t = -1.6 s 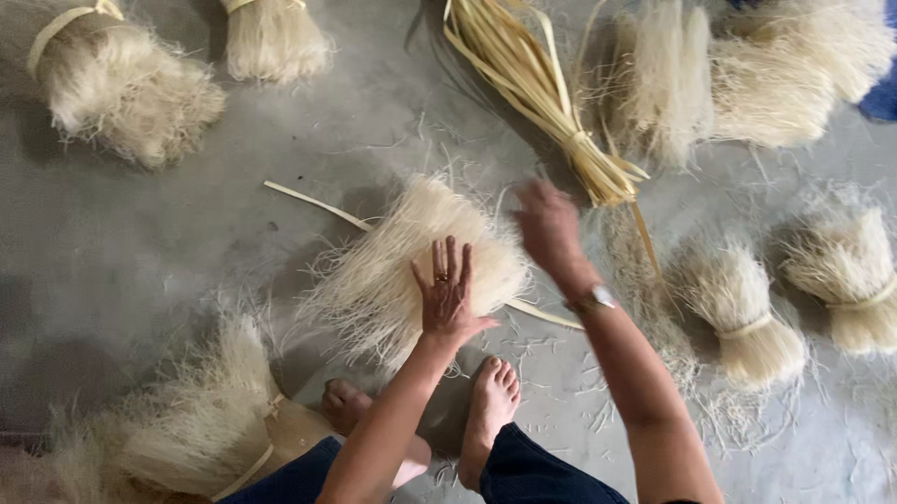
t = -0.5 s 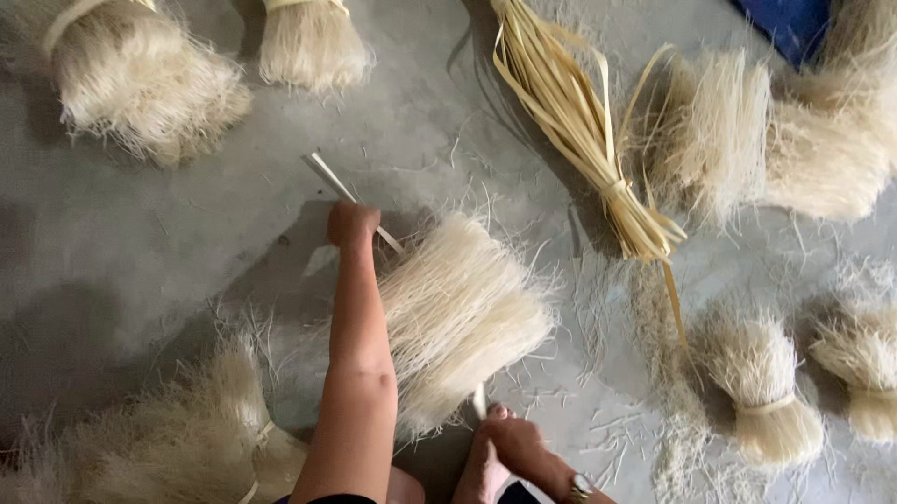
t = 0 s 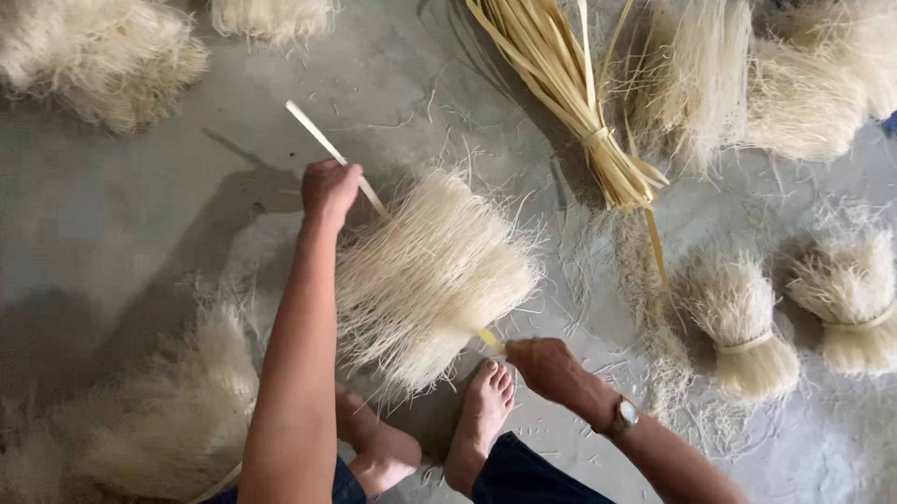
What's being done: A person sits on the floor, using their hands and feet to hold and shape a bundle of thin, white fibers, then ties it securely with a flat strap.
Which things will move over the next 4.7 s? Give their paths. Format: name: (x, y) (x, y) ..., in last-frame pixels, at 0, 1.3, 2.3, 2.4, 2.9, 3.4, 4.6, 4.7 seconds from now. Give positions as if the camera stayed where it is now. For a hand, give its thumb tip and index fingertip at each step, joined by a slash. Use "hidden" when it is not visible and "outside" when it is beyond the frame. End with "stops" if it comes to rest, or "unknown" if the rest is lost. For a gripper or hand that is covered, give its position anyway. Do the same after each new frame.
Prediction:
bundle of white fibers: (432, 280) (435, 305) (446, 315) (443, 322) (440, 313) (433, 320) (435, 268) (435, 268)
flat pale yellow strap: (376, 204) (450, 334) (452, 206) (441, 220) (435, 218) (435, 226) (450, 349) (458, 352)
left hand: (359, 179)/(359, 189) (451, 265)/(448, 273) (450, 245)/(445, 232) (436, 228)/(438, 232) (481, 302)/(444, 258) (480, 300)/(445, 257) (459, 235)/(445, 213) (454, 237)/(443, 215)
right hand: (517, 366)/(511, 370) (455, 320)/(457, 302) (439, 241)/(432, 238) (447, 269)/(442, 241) (447, 231)/(450, 235) (410, 198)/(419, 189) (452, 343)/(439, 296) (465, 366)/(447, 340)

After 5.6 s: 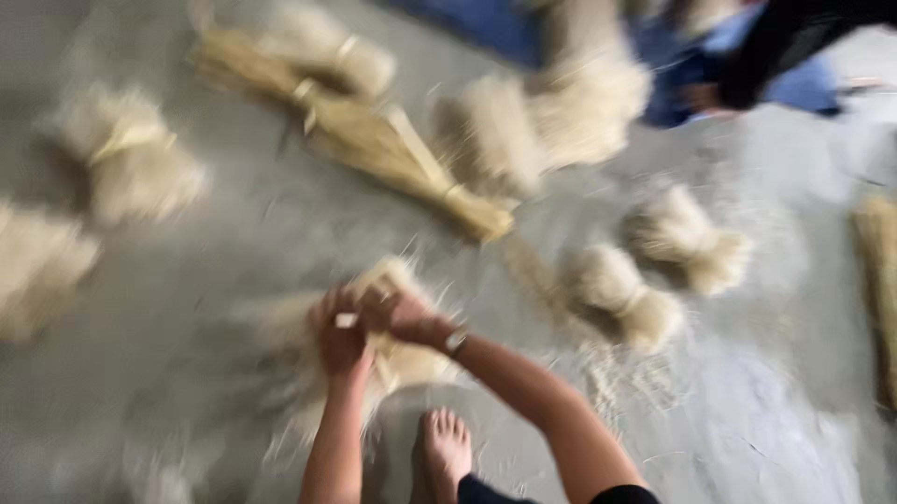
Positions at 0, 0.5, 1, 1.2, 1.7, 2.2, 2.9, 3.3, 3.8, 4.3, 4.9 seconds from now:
bundle of white fibers: (371, 343) (377, 387) (377, 390) (371, 384) (370, 378) (371, 375) (373, 366) (379, 362) (380, 374) (386, 361) (377, 373)
flat pale yellow strap: (378, 357) (393, 384) (396, 364) (396, 356) (387, 344) (386, 357) (388, 361) (384, 355) (400, 369) (397, 375) (403, 389)
short strap scrap: hidden hidden hidden hidden hidden hidden (466, 255) (388, 216) stops
left hand: (368, 307)/(355, 304) (384, 347)/(377, 316) (388, 361)/(387, 338) (383, 357)/(395, 338) (401, 368)/(397, 368) (401, 377)/(398, 379) (387, 360)/(398, 351) (385, 359)/(393, 355) (389, 342)/(396, 348) (398, 361)/(397, 354) (403, 388)/(401, 386)
right hand: (366, 311)/(354, 308) (384, 341)/(362, 339) (390, 360)/(365, 341) (386, 337)/(367, 331) (385, 332)/(371, 327) (370, 333)/(367, 330) (448, 279)/(462, 288) (392, 357)/(401, 350) (400, 352)/(395, 351) (386, 337)/(392, 332) (379, 338)/(371, 339)

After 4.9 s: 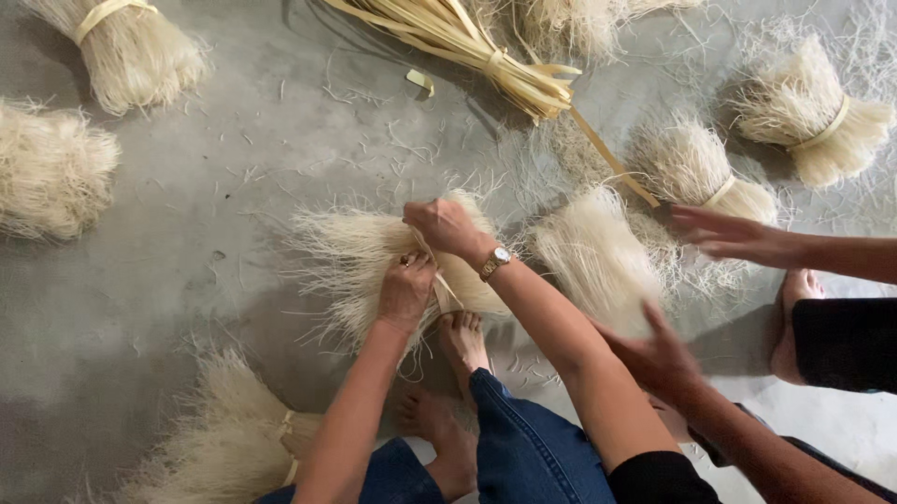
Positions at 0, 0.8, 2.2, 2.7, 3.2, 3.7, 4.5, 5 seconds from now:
bundle of white fibers: (406, 263) (408, 260) (421, 267) (415, 240) (424, 228) (424, 228) (413, 279) (395, 282)
flat pale yellow strap: (439, 277) (436, 266) (759, 187) (674, 33) stops
long flat pale yellow strap: hidden hidden hidden hidden outside outside (470, 323) (421, 177)
left hand: (438, 277)/(436, 275) (430, 270)/(426, 252) (451, 332)/(440, 246) (471, 309)/(445, 258) (452, 122)/(418, 82) (445, 91)/(449, 20) (386, 261)/(361, 238) (363, 319)/(288, 218)
right hand: (412, 225)/(403, 225) (426, 226)/(425, 227) outside (413, 41)/(412, 14) outside outside (466, 299)/(470, 312) (430, 190)/(458, 194)

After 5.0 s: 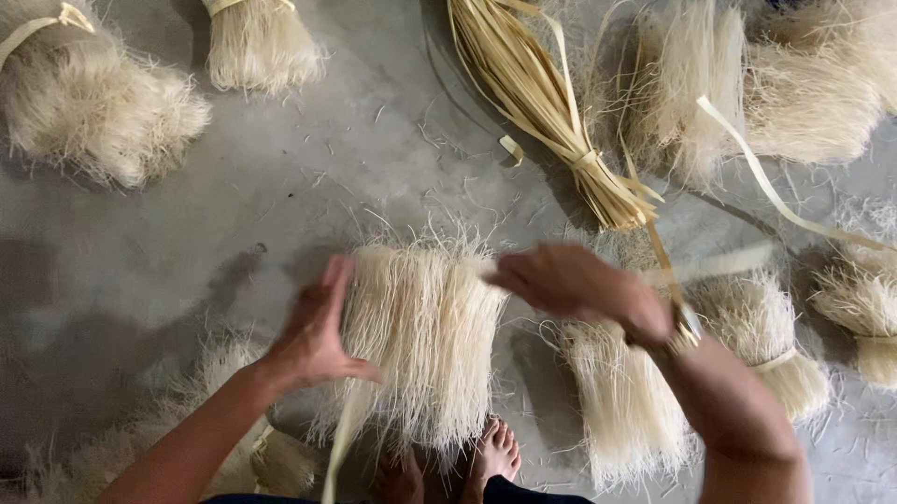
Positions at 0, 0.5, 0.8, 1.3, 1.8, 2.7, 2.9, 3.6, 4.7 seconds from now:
bundle of white fibers: (418, 343) (418, 343) (418, 343) (400, 368) (400, 204) (411, 208) (411, 208) (447, 288) (444, 326)
long flat pale yellow strap: (484, 266) (398, 187) (424, 188) (424, 188) (424, 188) (497, 200) (498, 202) (451, 268) (460, 353)
left hand: (378, 387)/(342, 260) (275, 161)/(297, 183) (322, 250)/(337, 272) (371, 355)/(365, 348) (359, 191)/(352, 186) (283, 185)/(281, 203) (245, 187)/(266, 195) (461, 240)/(460, 250) (429, 295)/(434, 302)
right hand: (490, 288)/(513, 295) (452, 207)/(459, 192) (503, 317)/(506, 287) (439, 390)/(437, 363) (440, 220)/(440, 204) (550, 197)/(544, 202) (524, 212)/(520, 205) (449, 310)/(457, 313) (457, 335)/(473, 344)

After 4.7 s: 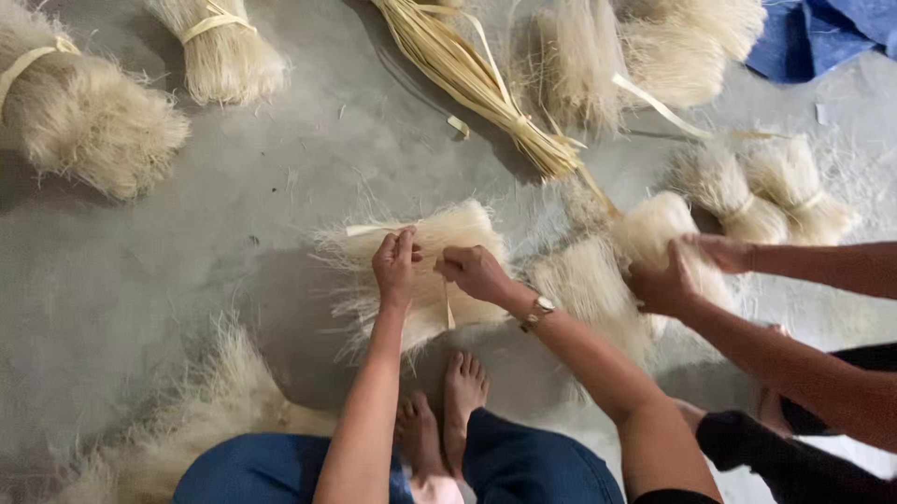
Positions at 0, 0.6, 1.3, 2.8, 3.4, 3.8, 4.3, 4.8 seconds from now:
bundle of white fibers: (428, 273) (429, 264) (419, 264) (428, 302) (427, 334) (427, 329) (427, 324) (429, 336)
long flat pale yellow strap: (446, 287) (442, 266) (443, 284) (465, 297) (469, 316) (462, 312) (445, 307) (448, 303)
left hand: (412, 237)/(417, 245) (427, 197)/(434, 211) (423, 224)/(427, 240) (459, 313)/(456, 320) (464, 338)/(450, 352) (462, 333)/(451, 349) (438, 337)/(443, 297) (455, 311)/(446, 319)
right hand: (440, 273)/(455, 280) (421, 251)/(425, 241) (426, 253)/(426, 250) (448, 263)/(448, 267) (440, 281)/(447, 287) (436, 276)/(444, 281) stops

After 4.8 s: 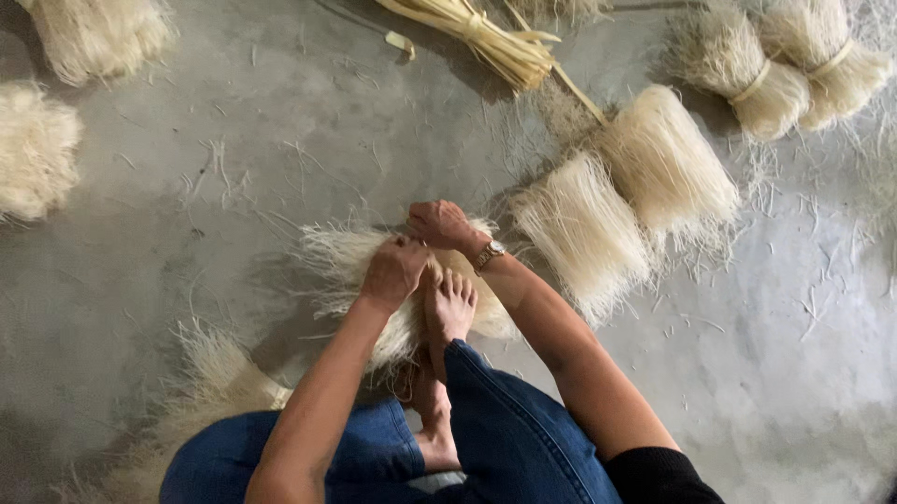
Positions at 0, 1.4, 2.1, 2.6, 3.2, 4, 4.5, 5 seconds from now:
bundle of white fibers: (413, 287) (431, 275) (412, 276) (409, 279) (411, 281) (418, 247) (424, 262) (431, 277)
long flat pale yellow strap: (426, 249) (437, 249) (412, 236) (431, 245) (435, 241) (433, 219) (438, 233) (442, 249)
left hand: (434, 258)/(426, 268) (334, 238)/(344, 243) (426, 245)/(425, 262) (431, 251)/(425, 235) (434, 248)/(433, 248) (432, 205)/(426, 214) (430, 210)/(423, 221) (442, 228)/(434, 236)
right hand: (404, 222)/(417, 225) (367, 277)/(368, 284) (416, 247)/(418, 243) (445, 250)/(435, 254) (435, 259)/(431, 281) (439, 251)/(439, 263) (447, 255)/(449, 277) (451, 273)/(449, 294)

